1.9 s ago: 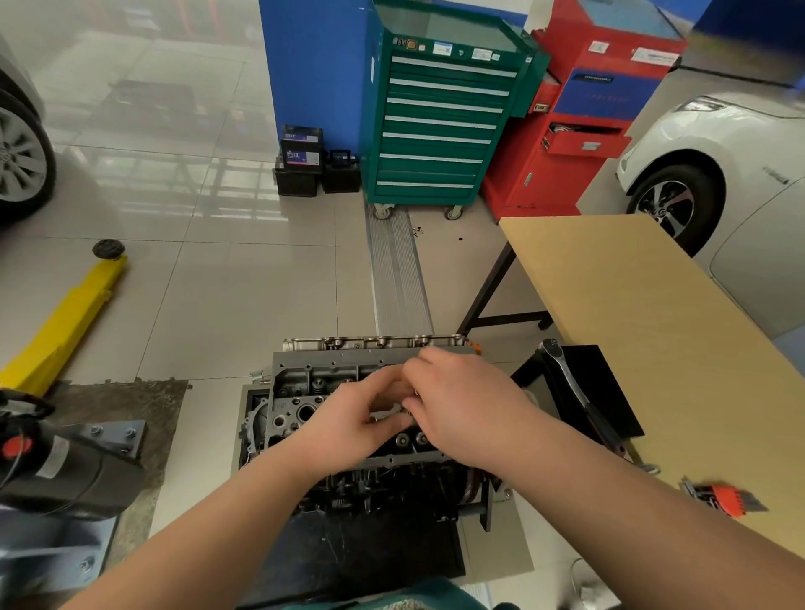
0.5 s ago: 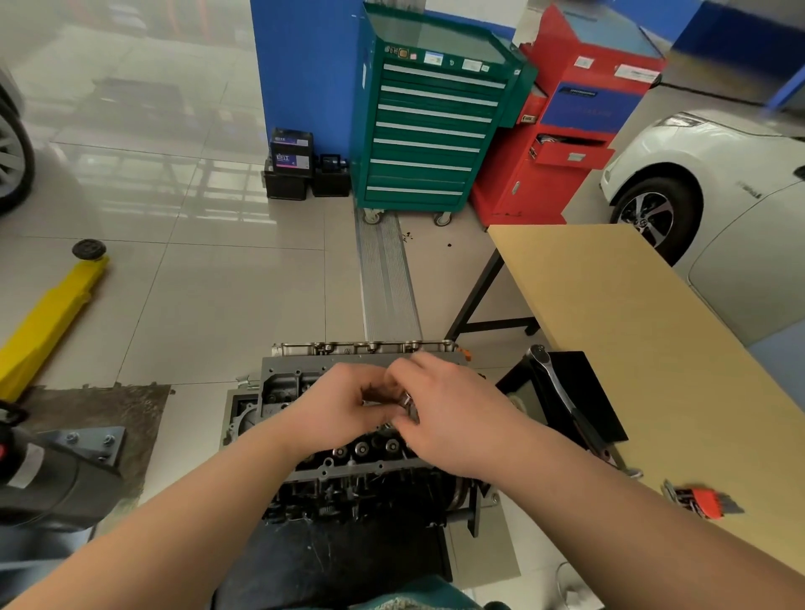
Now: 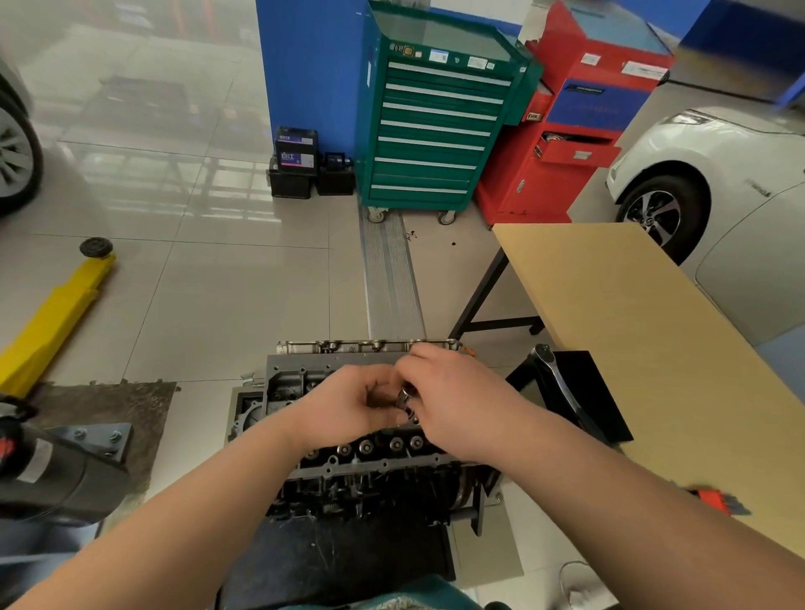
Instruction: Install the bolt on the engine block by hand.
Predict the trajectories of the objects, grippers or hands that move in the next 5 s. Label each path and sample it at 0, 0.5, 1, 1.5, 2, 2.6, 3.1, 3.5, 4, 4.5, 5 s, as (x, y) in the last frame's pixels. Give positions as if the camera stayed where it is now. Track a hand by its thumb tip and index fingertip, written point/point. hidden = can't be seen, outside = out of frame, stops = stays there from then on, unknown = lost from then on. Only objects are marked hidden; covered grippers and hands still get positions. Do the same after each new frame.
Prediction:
left hand: (407, 417)/(407, 406) (409, 430)/(409, 414) (399, 414)/(402, 405) (403, 416)/(408, 406) (403, 425)/(391, 419) (406, 418)/(403, 414) (406, 427)/(408, 413) (407, 425)/(400, 417) (400, 419)/(400, 422) (395, 415)/(386, 416) (403, 418)/(397, 419)
right hand: (403, 405)/(400, 387) (379, 392)/(401, 371) (394, 409)/(386, 383) (399, 404)/(383, 380) (377, 399)/(399, 380) (398, 411)/(384, 393) (385, 394)/(398, 377) (387, 398)/(399, 388) (379, 408)/(399, 383) (401, 419)/(390, 390) (398, 407)/(400, 385)

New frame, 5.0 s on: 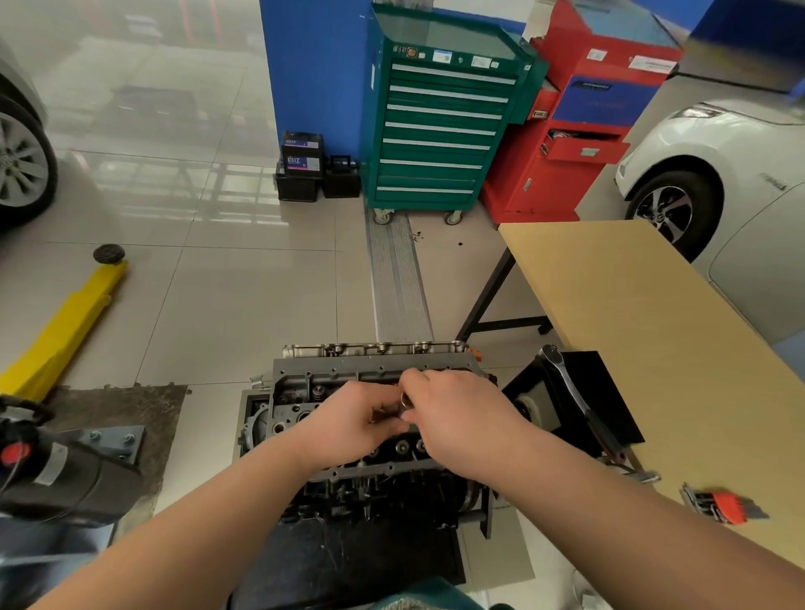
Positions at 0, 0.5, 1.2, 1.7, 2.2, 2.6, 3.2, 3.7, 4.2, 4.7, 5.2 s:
chrome socket bit: (405, 401) (405, 404) (493, 404) (481, 412) (485, 400) (479, 398) (485, 394) (489, 398) (482, 406) (484, 391) (483, 394)
left hand: (407, 422)/(401, 422) (414, 417)/(399, 422) (401, 472)/(400, 430) (394, 473)/(402, 431) (423, 461)/(423, 416) (478, 411)/(480, 407) (481, 424)/(485, 418) (484, 427)/(471, 423) (476, 421)/(476, 410) (476, 426)/(480, 412) (473, 417)/(475, 417)
right hand: (402, 411)/(403, 388) (398, 409)/(401, 391) (509, 391)/(493, 374) (499, 408)/(481, 384) (461, 397)/(478, 388) (484, 410)/(467, 380) (468, 390)/(494, 384) (460, 405)/(480, 383) (483, 410)/(475, 395) (467, 384)/(482, 380) (465, 401)/(467, 375)

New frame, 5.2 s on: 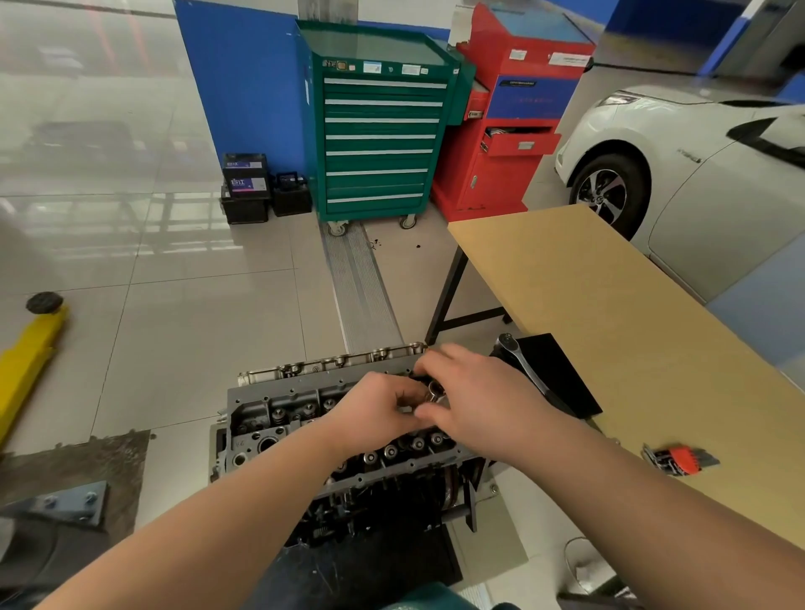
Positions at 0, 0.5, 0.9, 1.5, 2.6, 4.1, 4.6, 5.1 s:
right hand: (415, 402)/(414, 376) (427, 402)/(420, 385) (419, 395)/(429, 384) (414, 410)/(415, 386) (426, 418)/(418, 391) (413, 408)/(417, 381) (429, 412)/(422, 386) (413, 408)/(428, 379)

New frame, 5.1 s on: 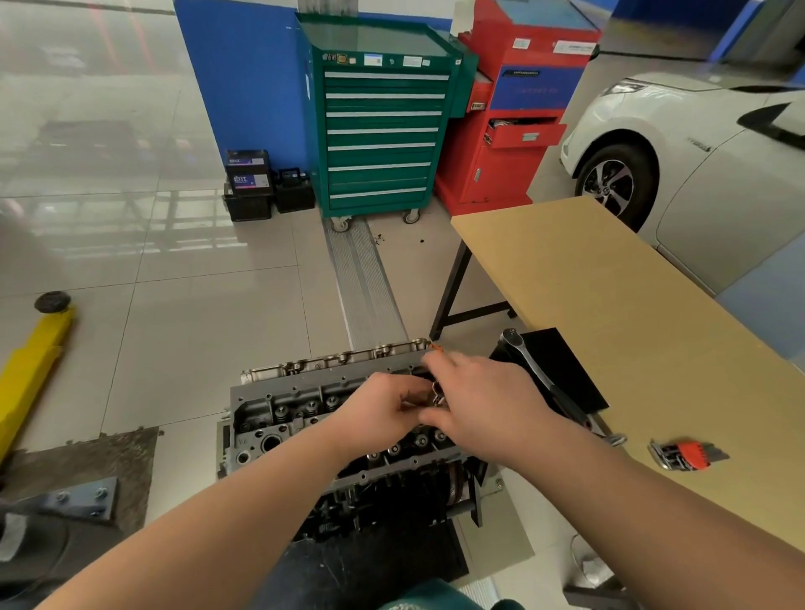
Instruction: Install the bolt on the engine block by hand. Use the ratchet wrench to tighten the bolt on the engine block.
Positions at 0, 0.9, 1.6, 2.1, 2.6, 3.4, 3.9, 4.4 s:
chrome socket bit: (436, 394) (430, 399) (418, 394) (427, 392) (428, 395) (424, 389) (412, 391) (408, 392)
ratchet wrench with red and black handle: (548, 382) (548, 382) (548, 382) (548, 382) (548, 382) (548, 382) (566, 370) (571, 380)
right hand: (415, 406)/(429, 376) (416, 411)/(418, 379) (412, 389)/(436, 381) (423, 396)/(428, 378) (422, 401)/(429, 377) (541, 411)/(543, 423) (529, 372)/(538, 358) (518, 376)/(525, 376)

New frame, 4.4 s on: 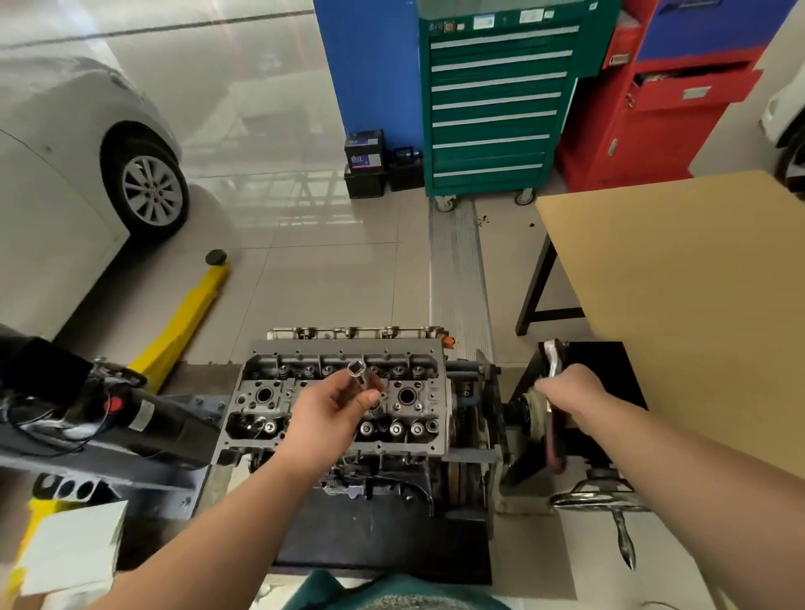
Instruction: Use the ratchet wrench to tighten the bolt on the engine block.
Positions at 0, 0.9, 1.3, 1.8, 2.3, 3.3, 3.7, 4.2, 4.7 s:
chrome socket bit: (360, 375) (378, 373) (381, 376) (381, 384) (384, 392) (376, 382) (376, 387) (381, 391) (384, 389)
ratchet wrench with red and black handle: (555, 405) (270, 419) (140, 411) (126, 340) (84, 464) (325, 429) (340, 353) (338, 340) (347, 335)
left hand: (373, 392)/(366, 402) (382, 395)/(372, 403) (385, 400)/(373, 400) (380, 396)/(388, 389) (378, 400)/(387, 397) (373, 394)/(375, 392) (384, 399)/(373, 404) (396, 399)/(381, 410) (386, 405)/(373, 411)
right hand: (538, 390)/(548, 391) (366, 345)/(394, 406) (361, 347)/(382, 410) (333, 344)/(410, 386) (339, 428)/(356, 423) (383, 388)/(390, 383) (389, 360)/(371, 361) (397, 355)/(372, 352) (400, 353)/(368, 345)

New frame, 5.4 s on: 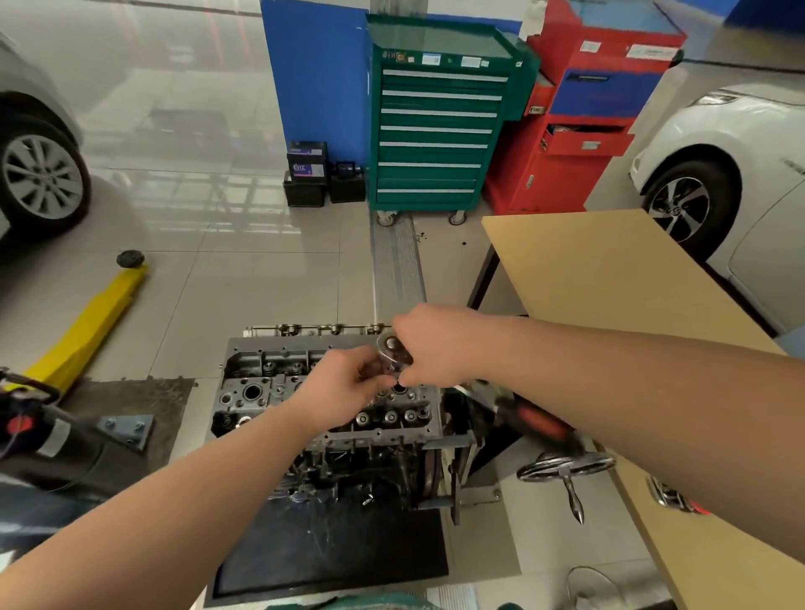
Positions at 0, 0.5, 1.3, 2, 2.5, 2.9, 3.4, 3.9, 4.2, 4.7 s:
chrome socket bit: (390, 367) (385, 378) (388, 373) (377, 366) (324, 364) (324, 372) (330, 382) (321, 381) stops
ratchet wrench with red and black handle: (478, 395) (447, 349) (440, 302) (454, 310) (400, 314) (389, 310) (375, 309) (406, 350) (412, 367) (362, 306)
left hand: (390, 379)/(386, 371) (393, 387)/(387, 386) (394, 386)/(384, 387) (377, 388)/(392, 379) (326, 388)/(332, 377) (327, 390)/(331, 380) (329, 397)/(332, 394) (325, 388)/(335, 379) (317, 391)/(332, 386) (329, 384)/(336, 376)
right hand: (397, 374)/(410, 349) (408, 361)/(414, 358) (401, 364)/(392, 326) (385, 358)/(394, 336) (328, 358)/(338, 334) (323, 363)/(335, 341) (331, 372)/(317, 338) (311, 380)/(340, 349) (303, 382)/(344, 352) (322, 375)/(310, 333)

